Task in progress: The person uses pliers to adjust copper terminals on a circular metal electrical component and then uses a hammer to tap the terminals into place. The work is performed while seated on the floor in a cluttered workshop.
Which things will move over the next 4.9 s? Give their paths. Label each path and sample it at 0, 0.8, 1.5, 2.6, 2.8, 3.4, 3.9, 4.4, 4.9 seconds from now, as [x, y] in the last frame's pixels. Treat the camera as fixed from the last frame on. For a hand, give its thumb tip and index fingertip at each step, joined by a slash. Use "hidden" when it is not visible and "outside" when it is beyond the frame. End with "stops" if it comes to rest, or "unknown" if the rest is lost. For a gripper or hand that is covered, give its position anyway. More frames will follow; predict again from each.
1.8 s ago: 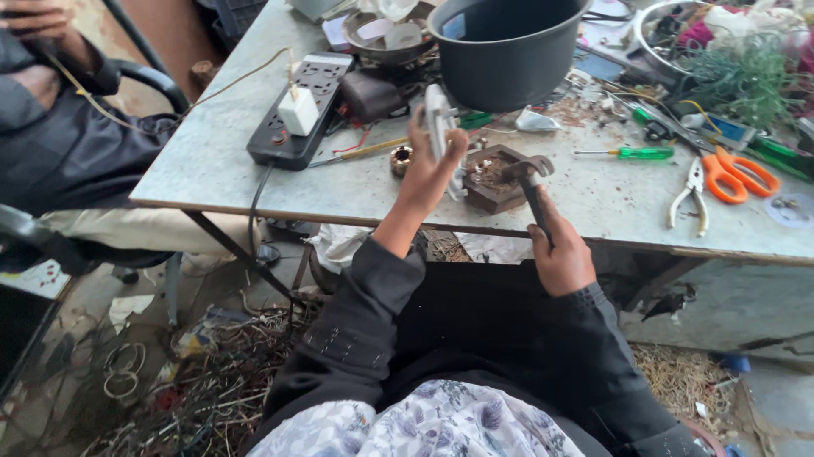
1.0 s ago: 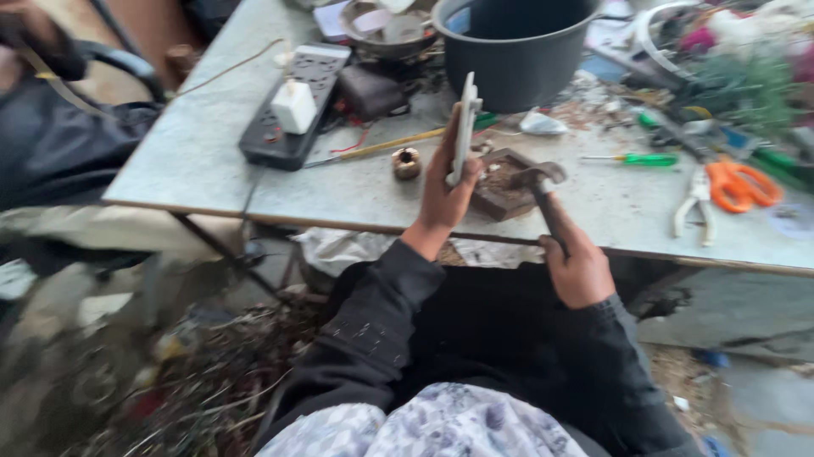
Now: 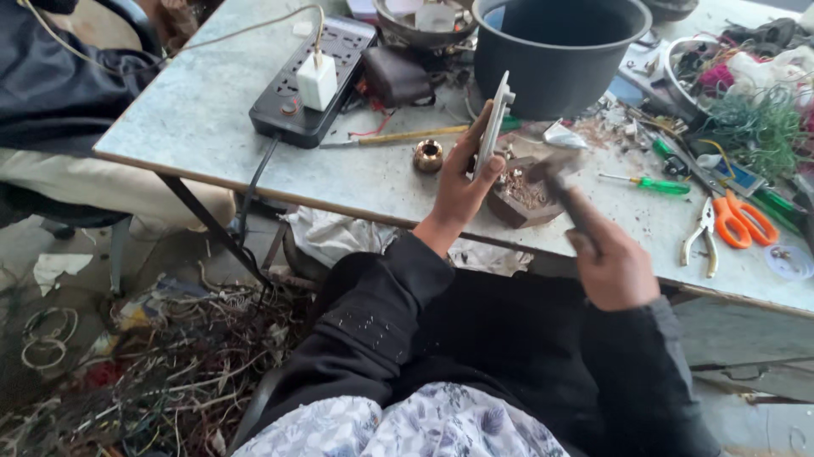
round metal heating plate with terminals: [492, 126] [505, 135] [502, 128] [494, 131] [478, 138] [486, 137] [462, 149] [483, 134] [473, 147]
dark-handled hammer: [576, 211] [603, 194] [573, 201] [546, 225] stops
left hand: [502, 161]/[488, 105] [519, 179]/[506, 115] [515, 167]/[498, 107] [497, 129]/[482, 110] [495, 102]/[473, 100] [464, 164]/[486, 108] [438, 119]/[463, 130] [469, 143]/[487, 103] [488, 82]/[500, 113]
right hand: [571, 234]/[577, 187] [592, 227]/[599, 173] [570, 230]/[570, 181] [542, 253]/[557, 209] [542, 255]/[558, 212] [542, 250]/[559, 205] stops

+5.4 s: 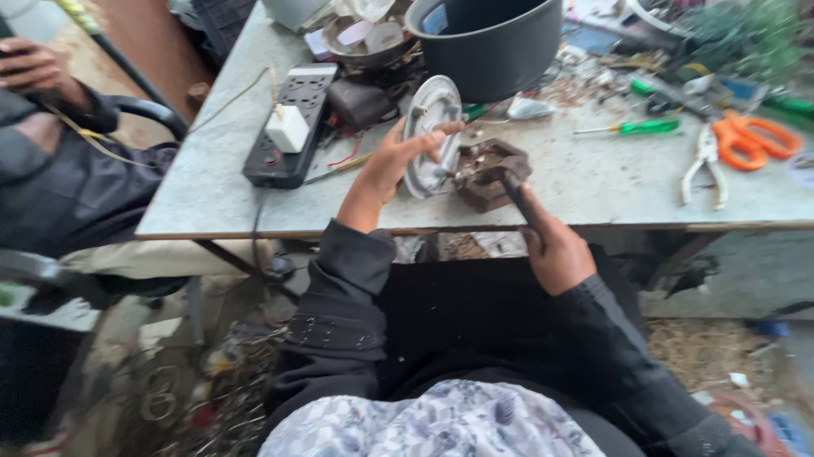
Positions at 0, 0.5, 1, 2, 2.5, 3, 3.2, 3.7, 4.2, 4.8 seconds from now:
round metal heating plate with terminals: [432, 136] [431, 138] [430, 138] [402, 168] [401, 170] [458, 161] [463, 159] [402, 166] [367, 254] [348, 370]
dark-handled hammer: [523, 206] [519, 209] [508, 187] [548, 174] [594, 176] [594, 176] [589, 170] [592, 172] [595, 189] [595, 189]
left hand: [439, 133]/[449, 119] [430, 102]/[445, 122] [429, 108]/[447, 124] [354, 155]/[398, 148] [348, 161]/[399, 158] [471, 220]/[461, 136] [494, 207]/[495, 131] [379, 193]/[406, 160] [275, 282]/[345, 231] outside/[357, 358]
right hand: [523, 234]/[525, 185] [525, 234]/[528, 181] [523, 203]/[509, 153] [551, 201]/[554, 157] [593, 184]/[591, 162] [605, 195]/[606, 171] [603, 192]/[603, 169] [599, 191]/[607, 168] [477, 308]/[471, 274] [434, 363]/[438, 337]

